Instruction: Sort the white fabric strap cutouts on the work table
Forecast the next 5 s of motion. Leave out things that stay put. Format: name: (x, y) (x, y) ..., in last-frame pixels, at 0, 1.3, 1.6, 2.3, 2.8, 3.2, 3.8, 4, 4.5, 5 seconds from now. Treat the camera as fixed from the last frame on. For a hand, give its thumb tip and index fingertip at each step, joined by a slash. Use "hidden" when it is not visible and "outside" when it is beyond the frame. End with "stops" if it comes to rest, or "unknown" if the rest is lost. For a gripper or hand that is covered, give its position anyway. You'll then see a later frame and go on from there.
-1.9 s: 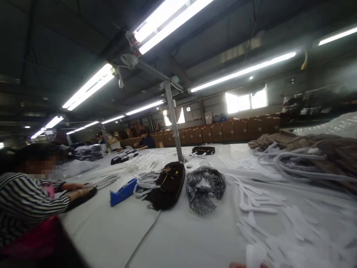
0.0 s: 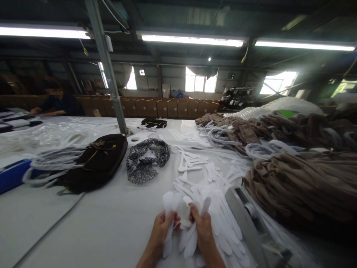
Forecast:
bunch of white fabric strap cutouts: (185, 222) (187, 217) (187, 214) (191, 211) (199, 204) (210, 199) (204, 193) (199, 200) (198, 191) (194, 192)
left hand: (177, 211)/(178, 217) (178, 212)/(182, 222) (182, 217)/(181, 227) (192, 226)/(190, 235) (188, 200)/(178, 182) (199, 208)/(201, 190) (202, 193)/(195, 184) (195, 197)/(190, 186) (198, 194)/(181, 182) (194, 195)/(179, 185)

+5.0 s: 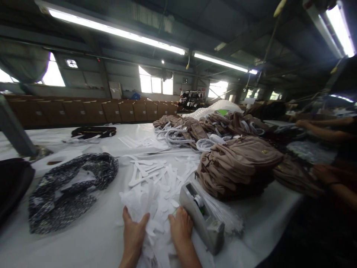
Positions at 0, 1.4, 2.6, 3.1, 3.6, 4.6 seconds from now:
bunch of white fabric strap cutouts: (142, 207) (142, 210) (138, 212) (159, 198) (159, 198) (144, 222)
light green paper tag: hidden (170, 203) (220, 204) (254, 198) (276, 194) (271, 193)
left hand: (146, 209)/(127, 205) (152, 212)/(134, 203) (162, 208)/(163, 212) unknown
right hand: (175, 216)/(177, 212) (178, 207)/(173, 210) (223, 206)/(222, 207) unknown

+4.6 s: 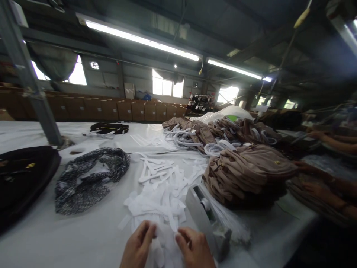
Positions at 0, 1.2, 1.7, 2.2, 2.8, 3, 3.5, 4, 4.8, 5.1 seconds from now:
bunch of white fabric strap cutouts: (156, 216) (171, 199) (162, 200) (162, 200) (164, 204) (167, 207) (162, 209) (148, 199) (144, 194) (142, 196)
left hand: (156, 225)/(154, 236) (168, 201)/(170, 198) (145, 183)/(145, 188) unknown
right hand: (179, 234)/(177, 233) (174, 213)/(181, 191) unknown

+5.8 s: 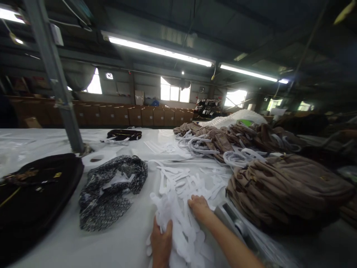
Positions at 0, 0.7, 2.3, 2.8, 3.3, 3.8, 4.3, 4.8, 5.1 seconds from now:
bunch of white fabric strap cutouts: (168, 214) (167, 211) hidden hidden (164, 214) (164, 214) (176, 213) (182, 237) (185, 223)
light green paper tag: hidden (198, 198) outside hidden hidden hidden hidden hidden hidden
right hand: (194, 206)/(190, 207) (199, 197)/(201, 200) outside unknown

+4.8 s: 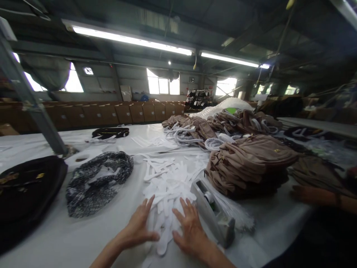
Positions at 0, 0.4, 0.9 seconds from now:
bunch of white fabric strap cutouts: (165, 212) (168, 202) (175, 195)
left hand: (158, 232)/(154, 195) (166, 220)/(163, 195) (170, 206)/(166, 191)
right hand: (175, 235)/(171, 209) (174, 231)/(173, 213) (183, 230)/(180, 212)

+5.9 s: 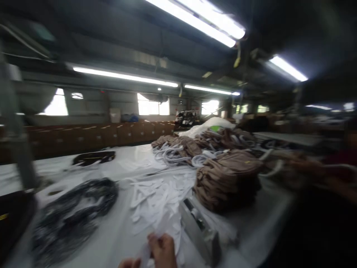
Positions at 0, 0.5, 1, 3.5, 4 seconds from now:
single white fabric strap cutout: hidden hidden (169, 237) hidden (134, 217)

